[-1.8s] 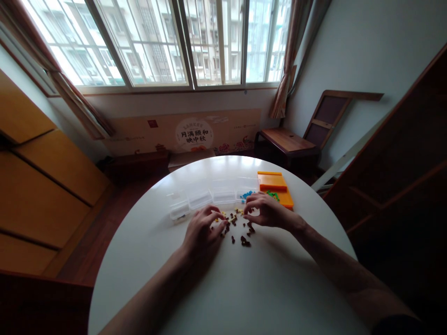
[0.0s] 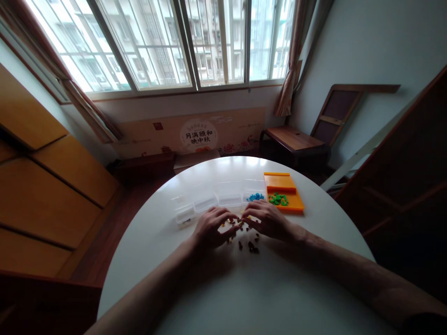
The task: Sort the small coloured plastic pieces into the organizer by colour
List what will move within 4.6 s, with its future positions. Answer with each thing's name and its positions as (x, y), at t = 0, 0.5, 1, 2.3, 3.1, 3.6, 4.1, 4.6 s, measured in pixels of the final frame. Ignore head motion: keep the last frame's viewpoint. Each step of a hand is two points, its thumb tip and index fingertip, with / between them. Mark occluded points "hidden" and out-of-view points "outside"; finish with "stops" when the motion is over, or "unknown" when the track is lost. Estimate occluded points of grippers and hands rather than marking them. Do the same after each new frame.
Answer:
small brown plastic piece: (241, 221) (241, 216) (224, 199) (222, 199) (222, 199) (222, 199) hidden hidden
small brown plastic piece: hidden hidden hidden (243, 219) (242, 225) (241, 221) (225, 199) (226, 202)
left hand: (239, 227)/(237, 221) (240, 219)/(240, 219) (221, 200)/(223, 198) (240, 223)/(240, 223) (241, 228)/(240, 228) (241, 226)/(242, 226) (224, 201)/(224, 200) (231, 211)/(228, 199)
right hand: (244, 220)/(245, 221) (245, 217)/(246, 218) (248, 216)/(248, 218) (247, 220)/(245, 222) (245, 233)/(245, 229) (245, 225)/(245, 226) stops

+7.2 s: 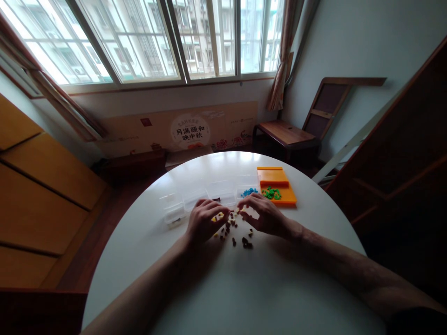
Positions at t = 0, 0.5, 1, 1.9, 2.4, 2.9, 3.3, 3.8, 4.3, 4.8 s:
small brown plastic piece: (230, 211) (223, 194) stops
small brown plastic piece: hidden (247, 220) (238, 215) (230, 212) (219, 199) (218, 198) (218, 198) (218, 198) hidden hidden
small brown plastic piece: hidden hidden hidden hidden (250, 218) (247, 218) (243, 213) (235, 218) (219, 199) hidden
left hand: (229, 212)/(228, 214) (219, 201)/(220, 202) (232, 220)/(233, 218) (228, 212)/(228, 213) (216, 199)/(216, 201) (221, 205)/(222, 208) (224, 209)/(225, 209) (234, 224)/(234, 224) (219, 201)/(217, 203) (220, 203)/(220, 205)
right hand: (242, 213)/(240, 211) (248, 222)/(250, 221) (240, 218)/(240, 218) (241, 215)/(241, 215) (253, 214)/(252, 216) (251, 218)/(250, 221) (246, 216)/(246, 218) (237, 222)/(237, 224) (239, 226)/(236, 225) (237, 227)/(237, 227)

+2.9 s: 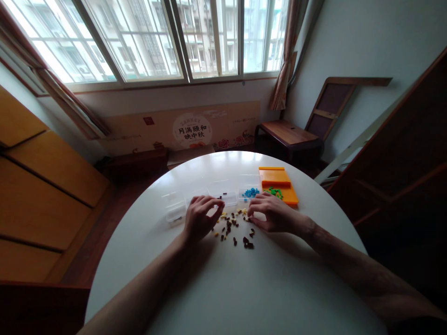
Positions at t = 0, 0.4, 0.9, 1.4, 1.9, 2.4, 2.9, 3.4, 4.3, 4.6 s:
small brown plastic piece: (248, 218) (244, 213) (237, 218) (221, 198) hidden hidden hidden hidden hidden hidden
small brown plastic piece: hidden hidden hidden (237, 224) (238, 224) (236, 219) (222, 201) hidden hidden hidden
small brown plastic piece: hidden hidden hidden hidden hidden hidden (235, 240) (236, 240) (238, 220) (236, 221)
left hand: (223, 204)/(223, 207) (225, 208)/(226, 208) (235, 223)/(235, 224) (220, 200)/(218, 202) (221, 202)/(221, 204) (237, 225)/(236, 223) (222, 202)/(222, 201) (221, 202)/(220, 198) (236, 224)/(236, 222) (234, 224)/(235, 224)
right hand: (252, 218)/(251, 220) (248, 215)/(247, 218) (239, 221)/(238, 223) (241, 226)/(237, 224) (238, 226)/(238, 226) (237, 222)/(239, 222) (238, 235)/(239, 228) (238, 241)/(238, 243) (239, 220)/(241, 220) (238, 224)/(239, 223)

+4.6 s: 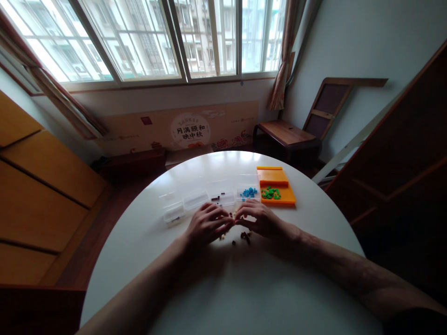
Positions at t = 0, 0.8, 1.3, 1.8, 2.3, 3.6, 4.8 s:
small brown plastic piece: (234, 221) (231, 215) (219, 198) (217, 198) hidden hidden hidden
small brown plastic piece: hidden hidden (240, 233) (236, 233) (237, 228) (235, 220) (219, 199)
left hand: (232, 224)/(233, 224) (229, 217)/(229, 216) (215, 200)/(216, 201) (216, 200)/(216, 200) (222, 207)/(224, 207) (232, 224)/(235, 224) (226, 213)/(224, 212)
right hand: (235, 224)/(236, 223) (238, 223)/(237, 222) (246, 239)/(247, 241) (243, 234)/(240, 238) (239, 229)/(239, 232) (237, 223)/(237, 223) (237, 225)/(236, 226)

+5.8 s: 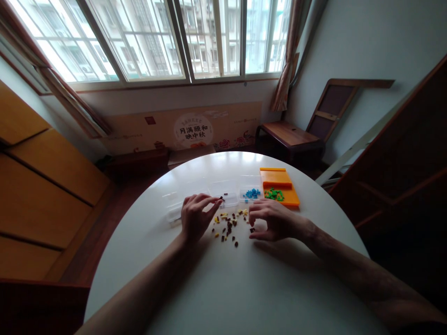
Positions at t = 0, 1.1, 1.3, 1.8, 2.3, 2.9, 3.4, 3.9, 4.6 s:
small brown plastic piece: (252, 230) (238, 221) (231, 216) hidden hidden hidden hidden hidden hidden
small brown plastic piece: hidden hidden hidden (242, 223) (239, 220) (234, 214) (222, 198) hidden hidden
small brown plastic piece: hidden hidden hidden hidden hidden hidden (254, 226) (250, 226) (230, 198)
left hand: (220, 201)/(219, 201) (236, 225)/(237, 226) (232, 218)/(231, 220) (232, 218)/(233, 215) (237, 225)/(236, 222) (232, 216)/(232, 215) (219, 200)/(218, 200) (231, 215)/(230, 214) (223, 227)/(226, 226)
right hand: (251, 238)/(256, 229) (241, 224)/(239, 225) (246, 219)/(242, 219) (246, 224)/(243, 218) (241, 221)/(242, 223) (245, 221)/(241, 221) (259, 230)/(257, 230) (252, 228)/(252, 229) (233, 199)/(229, 199)

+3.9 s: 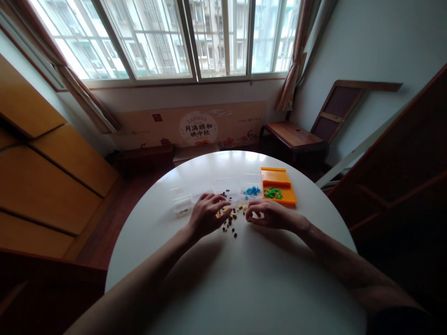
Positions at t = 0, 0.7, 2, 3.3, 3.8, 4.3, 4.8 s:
small brown plastic piece: (247, 219) (230, 193) hidden hidden hidden hidden hidden
left hand: (231, 208)/(230, 207) (223, 218)/(226, 218) (222, 229)/(224, 224) (216, 202)/(217, 201) (220, 214)/(221, 210) (219, 212)/(221, 210) (217, 212)/(220, 210)
right hand: (249, 220)/(249, 222) (233, 195)/(229, 194) (245, 210)/(244, 211) (240, 214)/(237, 214) (237, 214)/(230, 211) (237, 212)/(235, 213) (237, 212)/(236, 213)

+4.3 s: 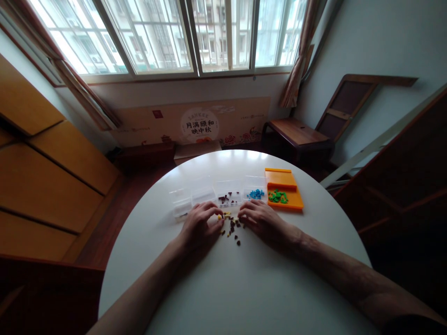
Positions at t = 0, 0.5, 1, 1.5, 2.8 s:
left hand: (221, 219)/(223, 217) (219, 219)/(222, 217) (213, 223)/(217, 222) (216, 231)/(215, 231) (219, 203)/(217, 205)

